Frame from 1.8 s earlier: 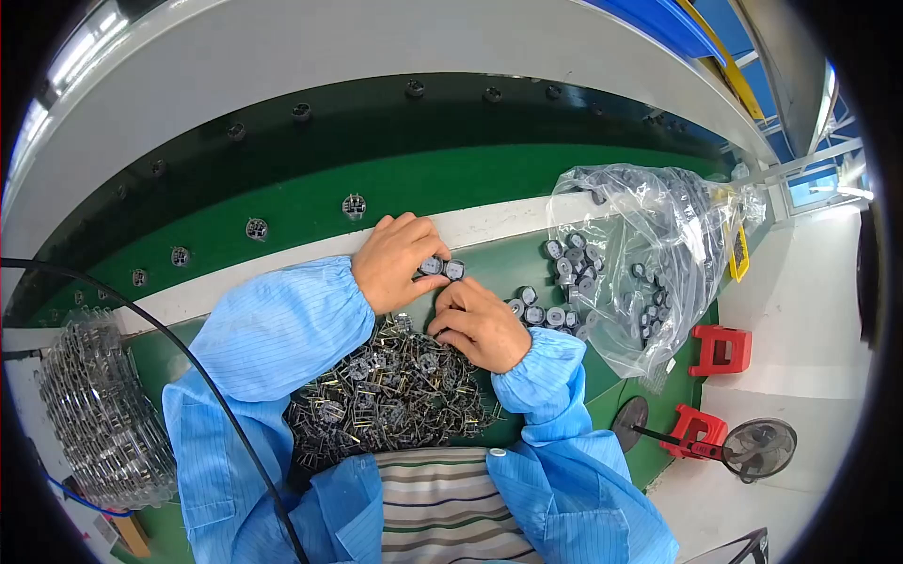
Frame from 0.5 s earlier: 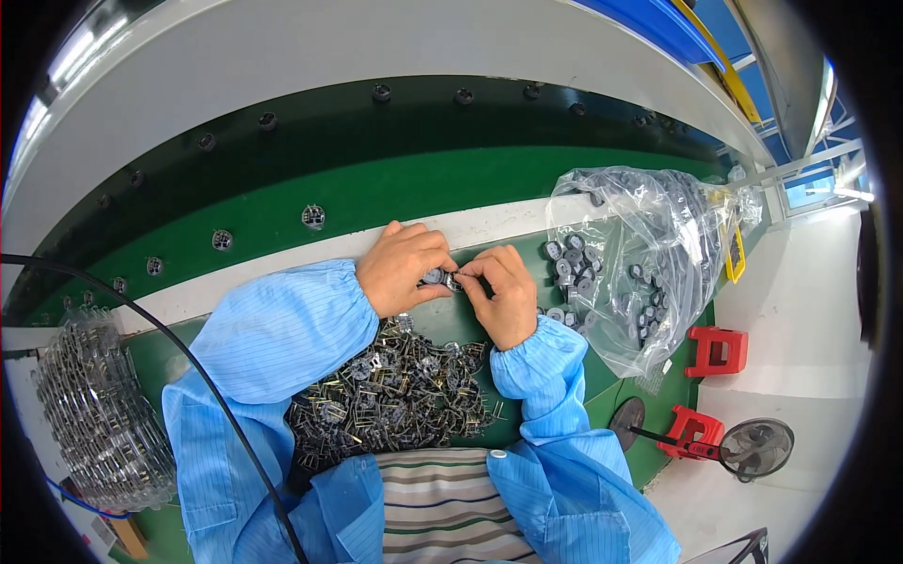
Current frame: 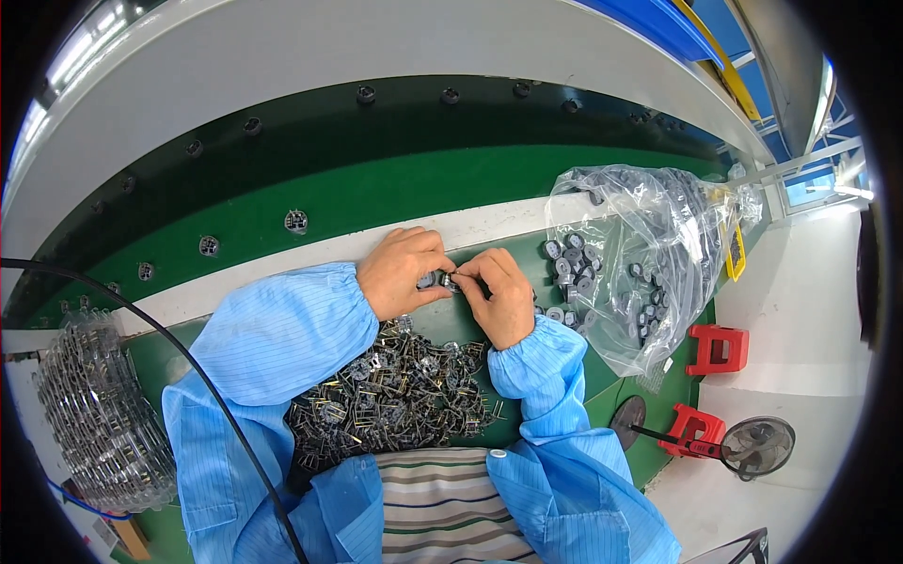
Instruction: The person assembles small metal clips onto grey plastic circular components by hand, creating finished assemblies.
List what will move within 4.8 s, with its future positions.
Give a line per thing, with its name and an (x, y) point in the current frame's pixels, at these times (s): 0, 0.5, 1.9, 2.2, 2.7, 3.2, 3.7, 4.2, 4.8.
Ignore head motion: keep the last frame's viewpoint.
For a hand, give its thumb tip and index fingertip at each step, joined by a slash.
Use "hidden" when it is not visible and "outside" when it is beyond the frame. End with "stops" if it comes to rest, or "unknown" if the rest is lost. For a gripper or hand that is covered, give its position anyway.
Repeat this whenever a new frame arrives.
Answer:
grey plastic cap: (446, 279) (221, 235) stops
grey plastic cap: (425, 281) hidden (409, 257) (423, 284) (439, 276) (436, 279) (435, 282) (434, 284) (428, 285)
grey plastic cap: hidden hidden (460, 270) (460, 270) (460, 279) (456, 282) stops
small metal clip: (449, 279) (363, 192) stops
small metal clip: hidden hidden hidden (448, 309) (479, 273) (476, 273) (459, 285) stops
left hand: (444, 297)/(449, 271) (448, 313)/(456, 272) (432, 281)/(427, 240) (447, 301)/(458, 263) (445, 290)/(452, 264) (449, 299)/(454, 269) (447, 303)/(451, 278) stops
right hand: (461, 279)/(466, 273) (522, 269)/(524, 262) (424, 347)/(419, 334) (453, 318)/(454, 309) (492, 280)/(495, 277) (494, 287)/(502, 280) (466, 285)/(473, 277) stops

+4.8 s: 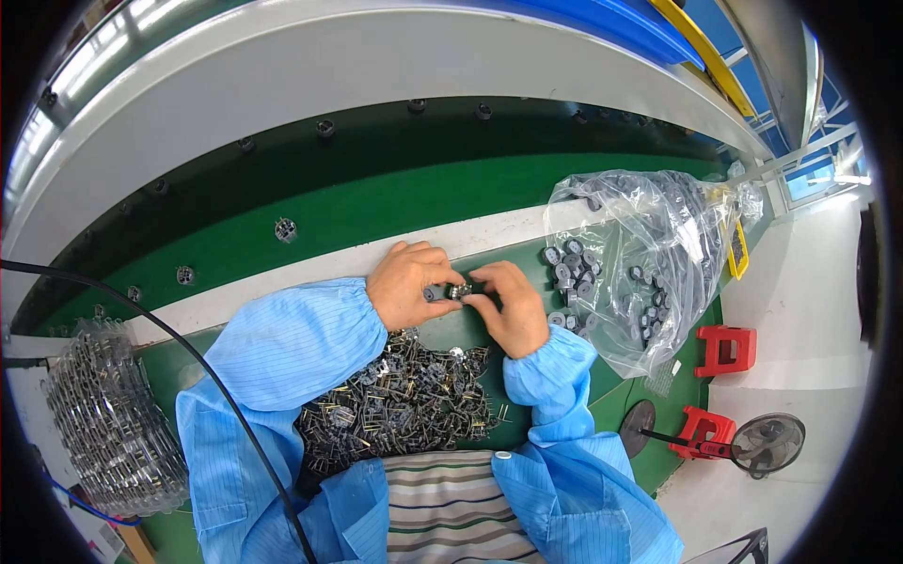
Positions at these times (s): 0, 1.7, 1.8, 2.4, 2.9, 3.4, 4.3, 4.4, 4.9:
grey plastic cap: (432, 293) (441, 286) (445, 287) (445, 290) (444, 293) (442, 297) (375, 207) (366, 209) (324, 221)
grey plastic cap: (456, 292) (228, 250) stops
grey plastic cap: hidden hidden hidden (477, 276) hidden hidden (402, 287) (402, 287) (422, 265)
small metal clip: (460, 290) (339, 217) (339, 217) (339, 217) (339, 217) (339, 217) hidden hidden hidden
small metal clip: hidden (473, 286) (466, 284) (475, 274) (445, 292) (442, 294) (372, 206) (368, 207) (348, 215)
left hand: (451, 309)/(455, 287) (444, 301)/(449, 275) (441, 307)/(450, 278) (446, 312)/(447, 278) (447, 314)/(441, 283) (448, 317)/(440, 287) (381, 223)/(373, 193) (394, 245)/(400, 205) (425, 285)/(428, 257)
right hand: (471, 296)/(476, 288) (475, 285)/(477, 276) (471, 282)/(475, 276) (487, 272)/(493, 271) (455, 291)/(461, 286) (456, 294)/(463, 290) (449, 361)/(443, 349) (454, 360)/(447, 349) (428, 336)/(411, 326)

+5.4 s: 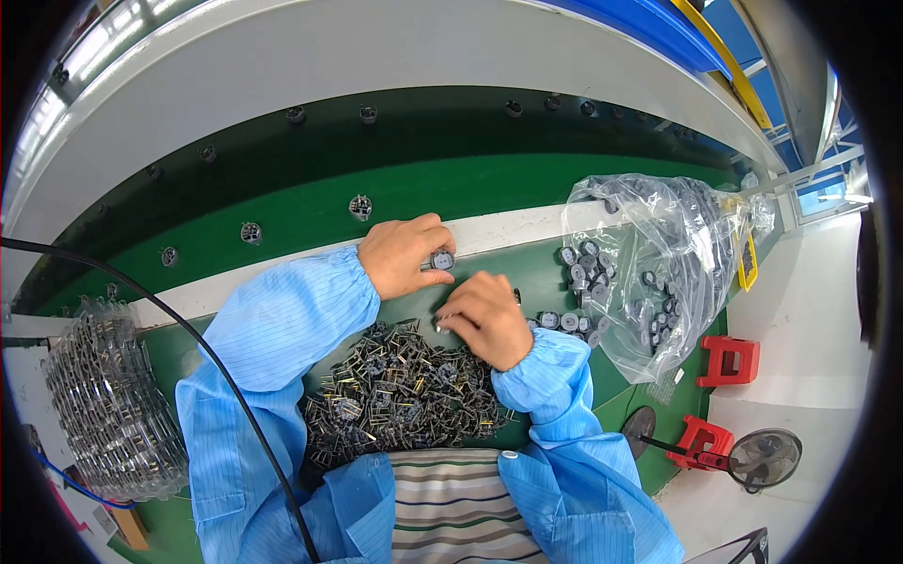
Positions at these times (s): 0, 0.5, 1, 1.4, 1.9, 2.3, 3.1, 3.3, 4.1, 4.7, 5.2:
grey plastic cap: (442, 259) (452, 281) (447, 289) (439, 295) (397, 252) (349, 202) stops
small metal clip: (440, 324) (472, 291) hidden hidden hidden (349, 201) stops
left hand: (447, 282)/(443, 252) (448, 304)/(450, 269) (466, 305)/(463, 278) (473, 295)/(470, 272) (419, 209)/(407, 187) (447, 245)/(455, 221) (463, 294)/(472, 275) (462, 312)/(467, 301) (455, 284)/(466, 268) (500, 324)/(518, 308) (456, 270)/(483, 245)
right hand: (442, 324)/(444, 318) (476, 292)/(482, 285) (473, 283)/(480, 280) (485, 275)/(491, 275) (505, 366)/(495, 347) (463, 327)/(461, 304) (519, 293)/(503, 272) (513, 278)/(519, 264) (550, 271)/(554, 268) (548, 355)/(555, 348) (497, 298)/(503, 288)

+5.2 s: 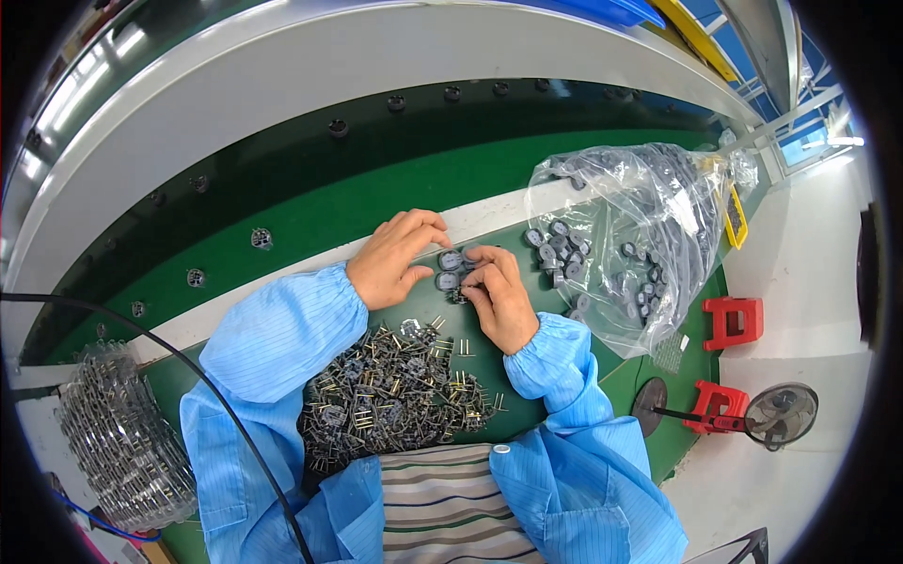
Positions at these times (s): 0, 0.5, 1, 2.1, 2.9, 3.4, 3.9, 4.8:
grey plastic cap: hidden hidden (436, 250) hidden (416, 282) (408, 286) (411, 285) (288, 229)
grey plastic cap: (450, 261) (433, 257) (411, 255) hidden (403, 279) (404, 282) (395, 283) (377, 285)
small metal clip: hidden hidden (459, 295) hidden (441, 277) (419, 282) (418, 282) (317, 213)
left hand: (425, 268)/(447, 240) (435, 277)/(442, 250) (417, 271)/(420, 242) (450, 282)/(465, 253) (427, 300)/(426, 268) (430, 302)/(426, 273) (432, 304)/(425, 276) (382, 307)/(399, 277)
right hand: (471, 290)/(474, 279) (460, 275)/(461, 270) (468, 292)/(468, 286) (478, 258)/(473, 256) (459, 270)/(460, 264) (437, 278)/(442, 272) (437, 278)/(444, 276) (455, 280)/(460, 276)

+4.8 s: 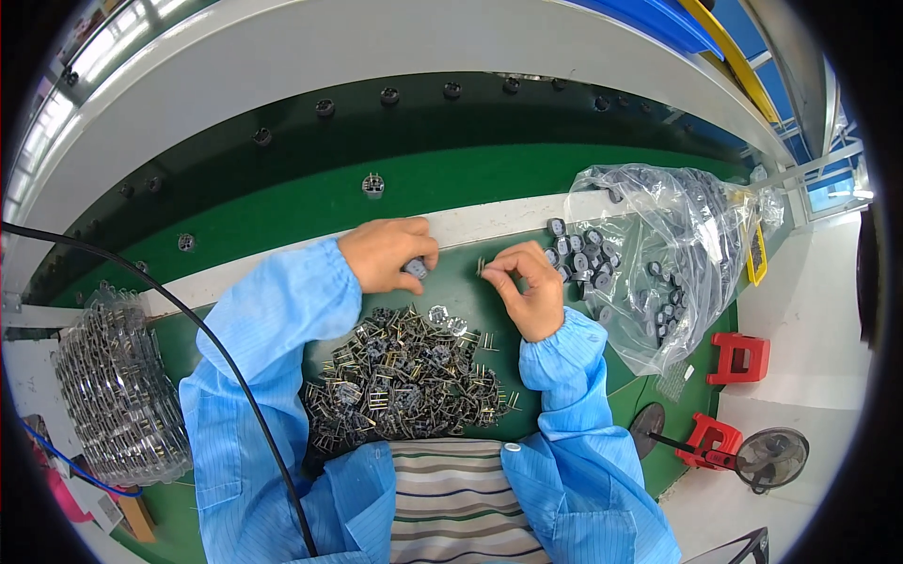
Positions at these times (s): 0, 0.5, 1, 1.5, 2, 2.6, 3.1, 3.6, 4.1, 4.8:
grey plastic cap: (415, 266) (444, 265) (451, 275) (467, 270) (419, 188) (391, 198) stops
small metal clip: (481, 265) (478, 266) (454, 274) (473, 270) (421, 186) (393, 196) stops
small metal clip: hidden hidden hidden hidden hidden hidden hidden hidden (460, 298) (463, 269)
left hand: (409, 292)/(430, 263) (439, 284)/(443, 248) (450, 295)/(449, 263) (448, 290)/(444, 263) (387, 208)/(385, 182) (446, 270)/(456, 242) (447, 273)/(455, 246) (448, 274)/(454, 248) (444, 275)/(448, 250) (451, 288)/(453, 259)
right hand: (486, 274)/(493, 270) (480, 269)/(489, 259) (460, 273)/(468, 266) (453, 274)/(461, 267) (519, 241)/(547, 212) (507, 278)/(523, 230) (466, 327)/(464, 311) (493, 270)/(493, 250) (461, 306)/(466, 301) (470, 267)/(478, 262)

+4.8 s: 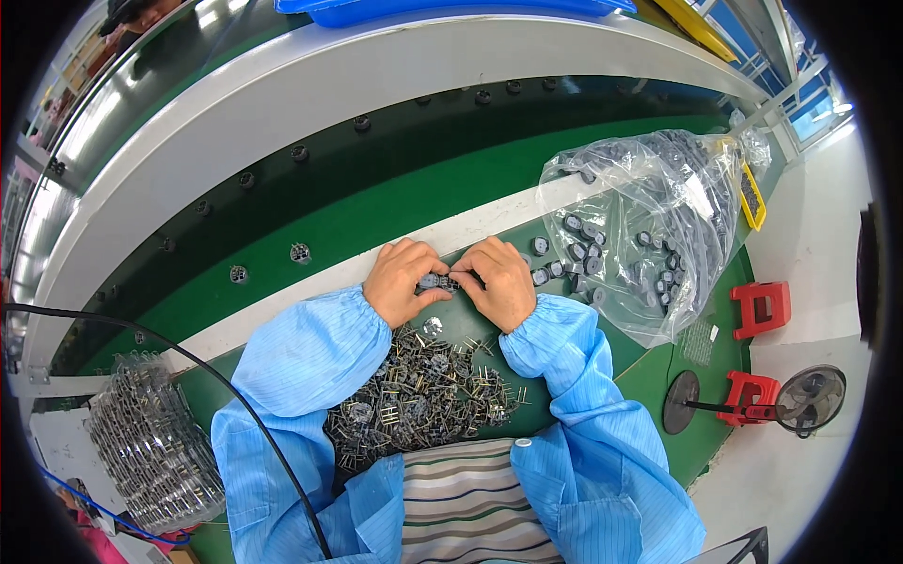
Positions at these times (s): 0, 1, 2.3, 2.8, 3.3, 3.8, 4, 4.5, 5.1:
grey plastic cap: (447, 281) (366, 225) (297, 259) stops
grey plastic cap: (429, 281) (418, 287) (418, 287) (418, 287) (439, 289) (387, 229) (370, 223) (354, 233) (354, 233)
grey plastic cap: (501, 257) (501, 257) (501, 257) (501, 257) (501, 257) (501, 257) (501, 257) (459, 280) (447, 273)
grey plastic cap: (520, 261) (520, 261) (520, 261) (520, 261) (520, 261) (520, 261) (520, 261) (492, 268) (462, 274)
small metal clip: (450, 279) (374, 222) (327, 242) (327, 242) (327, 242) (327, 242) hidden hidden hidden
small metal clip: hidden hidden (465, 282) (459, 283) (436, 288) (387, 227) (371, 221) (355, 231) (355, 231)
left hand: (445, 300)/(442, 272) (375, 239)/(366, 216) (438, 301)/(433, 270) (441, 310)/(435, 278) (446, 307)/(437, 281) (400, 247)/(391, 227) (378, 235)/(365, 205) (436, 292)/(441, 261) (437, 290)/(435, 265)
right hand: (458, 276)/(464, 270) (437, 340)/(436, 332) (465, 281)/(470, 273) (468, 284)/(472, 277) (448, 288)/(453, 279) (497, 351)/(489, 331) (511, 334)/(506, 307) (450, 290)/(441, 272) (455, 276)/(458, 265)

